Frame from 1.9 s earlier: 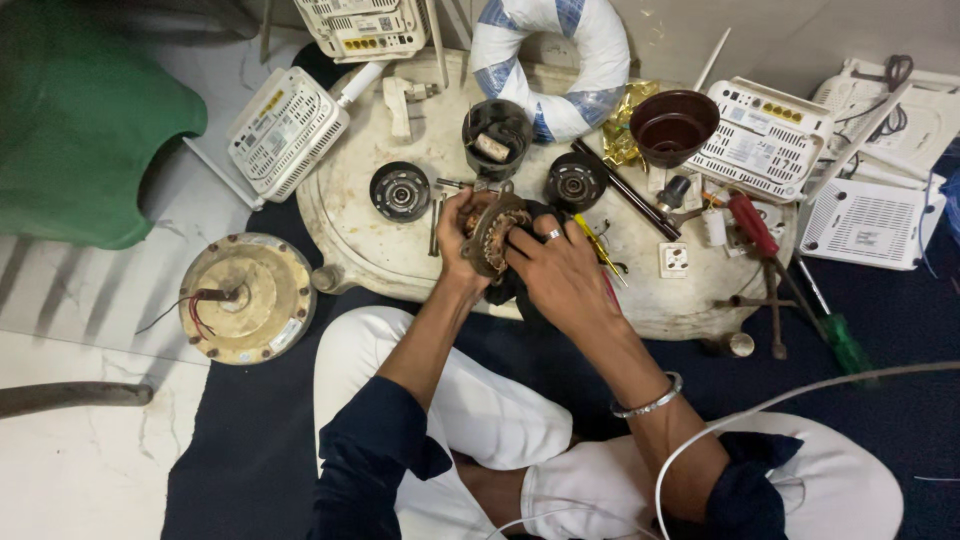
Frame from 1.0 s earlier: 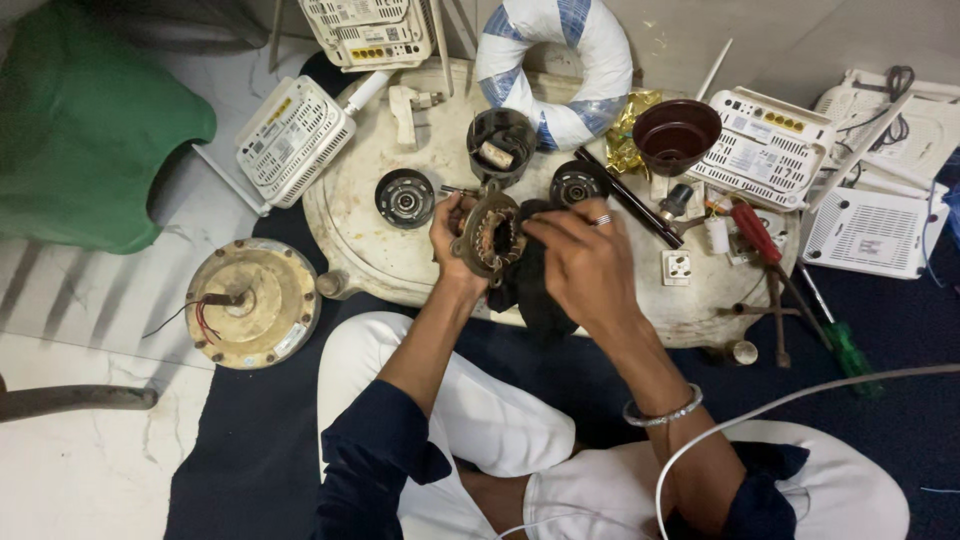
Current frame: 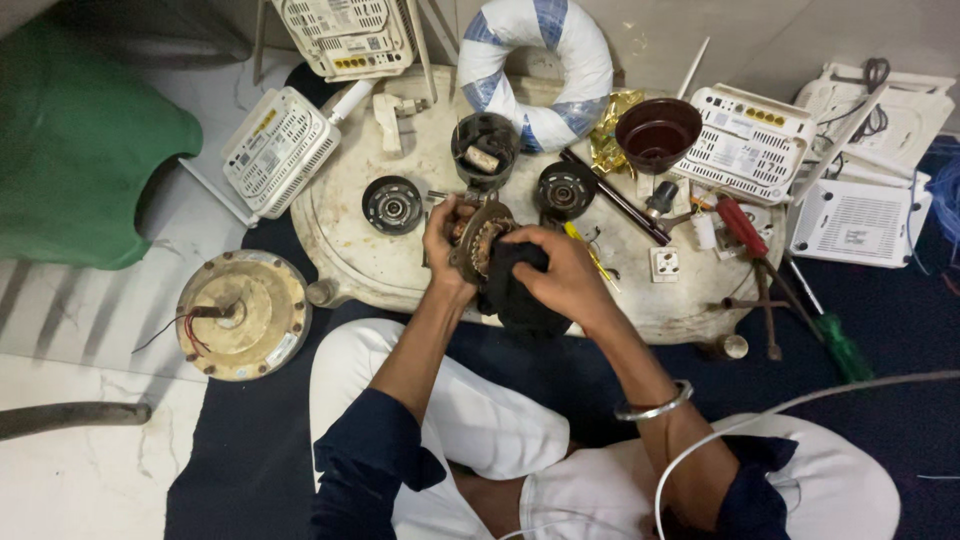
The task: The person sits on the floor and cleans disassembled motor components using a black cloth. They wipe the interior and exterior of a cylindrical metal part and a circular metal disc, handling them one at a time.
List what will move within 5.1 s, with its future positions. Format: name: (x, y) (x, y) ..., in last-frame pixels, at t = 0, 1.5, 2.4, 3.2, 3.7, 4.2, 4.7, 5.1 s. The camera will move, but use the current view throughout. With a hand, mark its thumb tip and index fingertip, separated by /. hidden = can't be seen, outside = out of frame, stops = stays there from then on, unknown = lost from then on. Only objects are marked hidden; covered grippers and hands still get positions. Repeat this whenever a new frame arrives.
cylindrical motor stator with copper windings: (480, 240) (477, 236) (472, 250) (468, 251) (474, 251) (466, 239) (466, 238) (451, 255)
black cloth: (522, 291) (525, 278) (503, 285) (508, 277) (506, 278) (512, 286) (537, 261) (482, 230)
left hand: (449, 196)/(466, 211) (428, 197)/(456, 212) (441, 194)/(472, 217) (436, 192)/(472, 220) (443, 196)/(475, 222) (415, 196)/(465, 196) (411, 196)/(459, 193) (424, 196)/(476, 193)
right hand: (519, 271)/(508, 245) (543, 245)/(560, 217) (501, 273)/(488, 223) (523, 262)/(533, 173) (535, 251)/(514, 187) (533, 253)/(531, 219) (578, 229)/(571, 196) (484, 270)/(482, 209)

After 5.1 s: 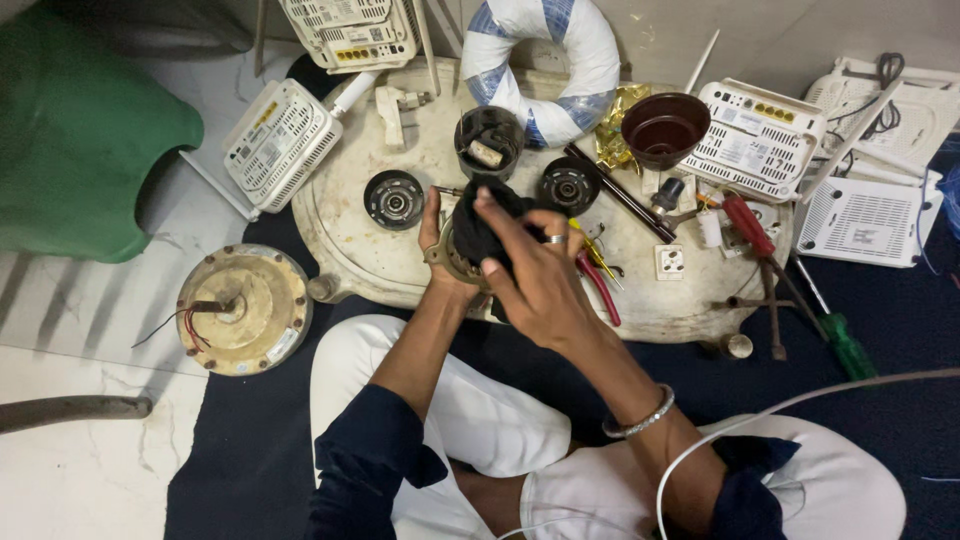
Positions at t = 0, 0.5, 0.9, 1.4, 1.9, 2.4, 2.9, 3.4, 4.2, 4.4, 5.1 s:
cylindrical motor stator with copper windings: (454, 249) (445, 252) (447, 257) (460, 247) (474, 247) (485, 249) stops
black cloth: (486, 225) (505, 242) (509, 249) (509, 252) (512, 256) (520, 260) (510, 257) (515, 260) stops
small yellow screwdriver: (591, 249) (579, 232) (591, 208) (544, 215) (529, 233) (531, 227) (539, 234) hidden hidden hidden hidden
left hand: (427, 189)/(480, 186) (419, 191)/(466, 181) (420, 193)/(475, 181) (425, 188)/(486, 181) (433, 187)/(473, 211) (450, 190)/(477, 214) (449, 191)/(475, 214) (447, 191)/(476, 213) (448, 190)/(477, 214) stops
right hand: (487, 266)/(486, 203) (584, 246)/(596, 240) (587, 225)/(609, 212) (518, 222)/(537, 201) (529, 244)/(516, 225) (545, 233)/(524, 219) (527, 243)/(515, 222) (539, 234)/(517, 214) (546, 241)/(510, 214) (545, 246)/(508, 204) (530, 240)/(516, 220)

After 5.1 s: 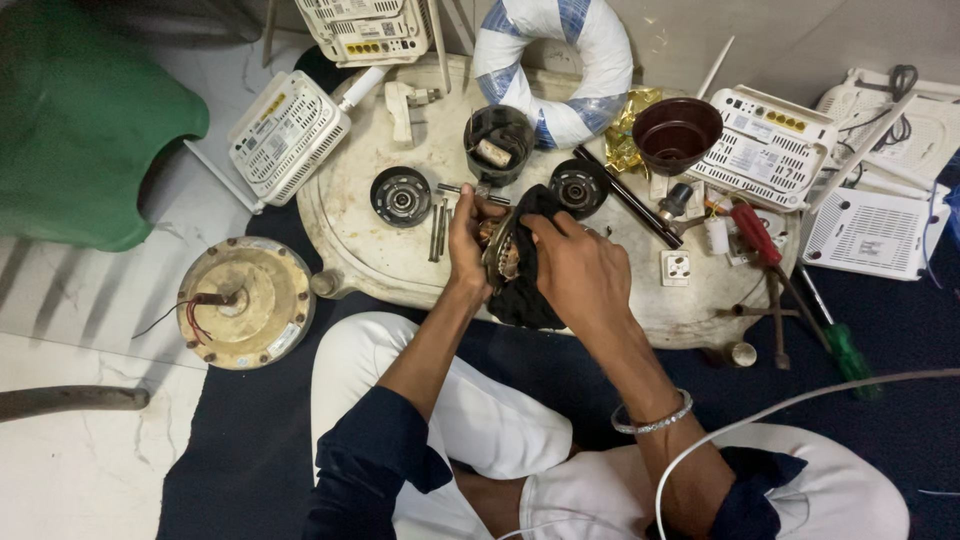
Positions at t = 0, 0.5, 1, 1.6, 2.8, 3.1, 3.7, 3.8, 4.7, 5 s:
cylindrical motor stator with copper windings: (499, 246) (501, 245) (492, 246) (485, 242) (520, 236) (510, 240) (499, 238) (495, 236) (487, 234) (485, 236)
black cloth: (525, 264) (525, 255) (526, 228) (525, 221) (539, 244) (533, 217) (530, 219) (530, 216) (522, 215) (519, 211)
left hand: (464, 189)/(493, 214) (465, 189)/(493, 213) (455, 189)/(482, 207) (441, 190)/(489, 203) (501, 197)/(522, 194) (488, 199)/(509, 206) (481, 202)/(500, 207) (477, 200)/(496, 203) stops
right hand: (540, 240)/(528, 219) (535, 252)/(522, 227) (521, 261)/(507, 240) (518, 258)/(502, 242) (545, 233)/(537, 212) (533, 246)/(523, 225) (535, 262)/(519, 228) (532, 266)/(518, 223) (528, 262)/(504, 244) (530, 267)/(504, 251)

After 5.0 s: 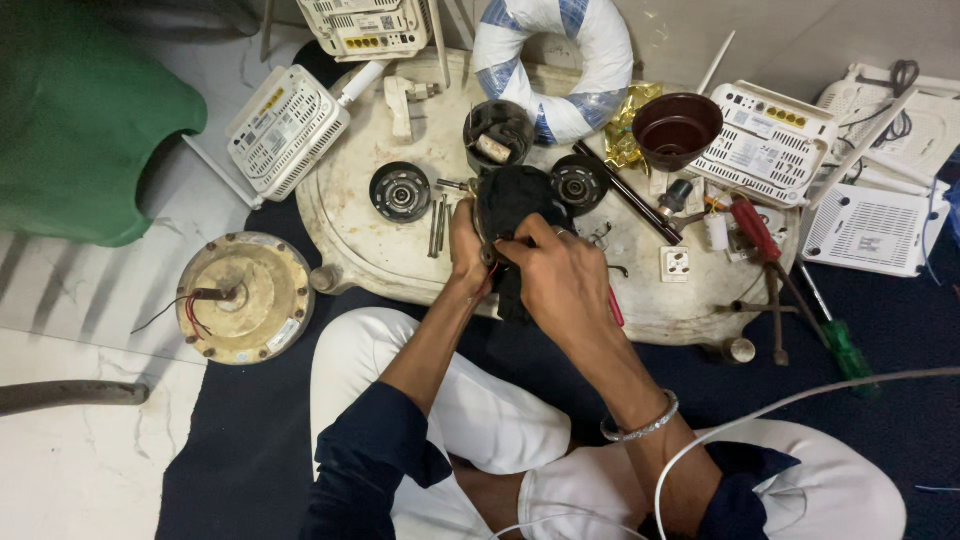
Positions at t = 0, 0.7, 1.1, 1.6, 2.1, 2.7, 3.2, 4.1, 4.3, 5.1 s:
black cloth: (516, 207) (511, 208) (521, 222) (573, 239) (544, 269) (544, 269) (544, 269) (539, 272) (536, 284) (524, 279)
small yellow screwdriver: hidden hidden hidden (653, 214) (612, 215) (584, 218) (561, 207) hidden hidden hidden
left hand: (470, 201)/(494, 199) (465, 202)/(490, 193) (479, 198)/(508, 196) (452, 203)/(497, 190) (445, 206)/(492, 191) (454, 199)/(502, 194) (447, 204)/(484, 192) (439, 205)/(490, 191) (452, 202)/(499, 191) (432, 203)/(477, 180)
right hand: (527, 263)/(501, 247) (527, 260)/(501, 250) (502, 246)/(524, 199) (627, 177)/(638, 200) (584, 194)/(570, 207) (561, 198)/(560, 196) (563, 210)/(565, 196) (546, 209)/(545, 193) (553, 220)/(545, 202) (541, 231)/(526, 220)

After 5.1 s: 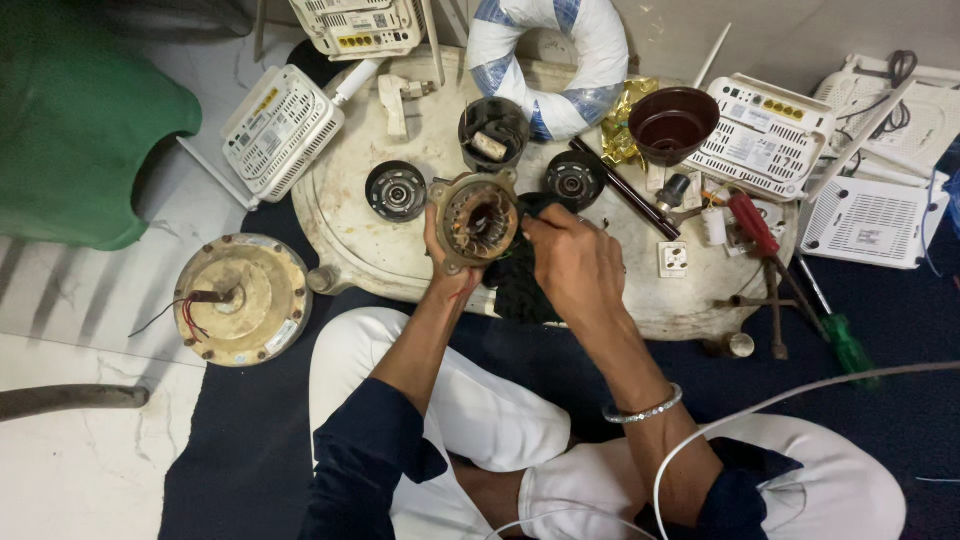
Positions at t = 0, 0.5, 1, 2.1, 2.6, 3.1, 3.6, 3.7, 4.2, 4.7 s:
cylindrical motor stator with copper windings: (477, 219) (468, 209) (458, 208) (458, 201) (443, 198) (446, 209) (441, 219) stops
black cloth: (521, 278) (527, 233) (521, 267) (536, 266) (541, 258) (535, 269) (531, 270) (533, 270) (565, 268) (527, 226)
small yellow screwdriver: hidden hidden hidden (602, 194) (603, 204) (579, 222) (561, 234) (562, 231) (615, 217) (612, 194)
left hand: (429, 202)/(474, 179) (423, 202)/(452, 178) (409, 203)/(444, 178) (406, 191)/(453, 168) (477, 203)/(415, 166) (471, 238)/(444, 179) (492, 240)/(452, 187) (494, 236)/(455, 189) (565, 297)/(569, 209) (490, 216)/(500, 184)
right hand: (538, 230)/(523, 219) (497, 261)/(494, 254) (540, 231)/(533, 224) (554, 208)/(600, 202) (584, 225)/(606, 202) (544, 252)/(576, 204) (524, 276)/(564, 242) (528, 275)/(563, 232) (602, 179)/(611, 181) (597, 189)/(602, 171)

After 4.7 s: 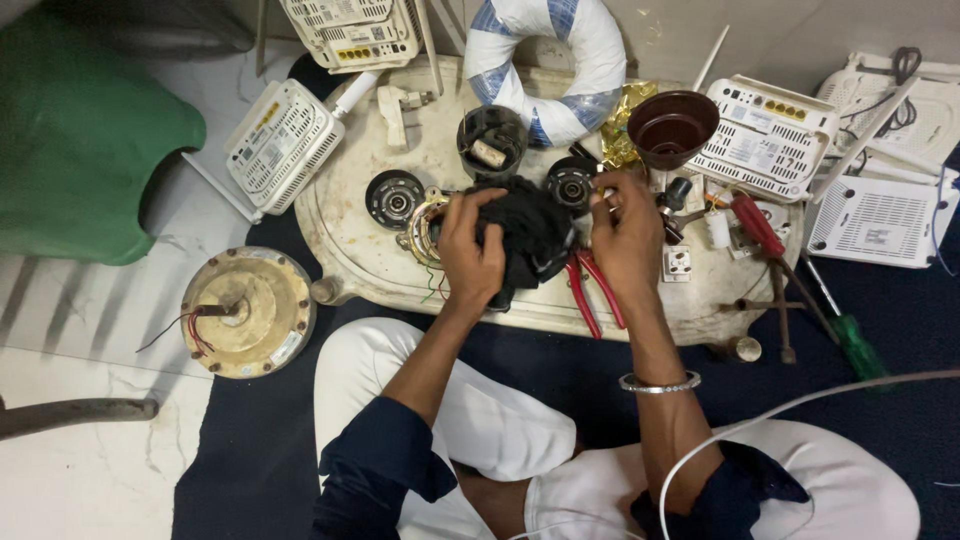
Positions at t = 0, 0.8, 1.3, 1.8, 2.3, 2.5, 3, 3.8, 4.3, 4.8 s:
black cloth: (525, 234) (548, 248) (596, 214) (570, 260) (556, 253) (542, 261) (581, 231) (562, 236) (550, 255) (535, 243)
small yellow screwdriver: (609, 201) hidden hidden hidden (644, 270) stops
black round motor end cap: (570, 185) (570, 185) (570, 185) (570, 185) (544, 192) (522, 200) (508, 212) (507, 222) (494, 211) (491, 214)
left hand: (489, 225)/(498, 193) (535, 228)/(519, 204) (560, 256)/(549, 205) (526, 218)/(514, 200) (515, 205)/(519, 197) (477, 198)/(532, 205) (460, 198)/(512, 185) (480, 215)/(498, 174) (441, 201)/(499, 182) (450, 196)/(495, 176)
right hand: (594, 196)/(599, 178) (565, 203)/(572, 184) (572, 222)/(629, 180) (559, 269)/(567, 220) (534, 259)/(550, 224) (519, 274)/(528, 225) (621, 171)/(614, 178) (613, 174)/(622, 173) (558, 198)/(587, 181) (546, 223)/(555, 173)

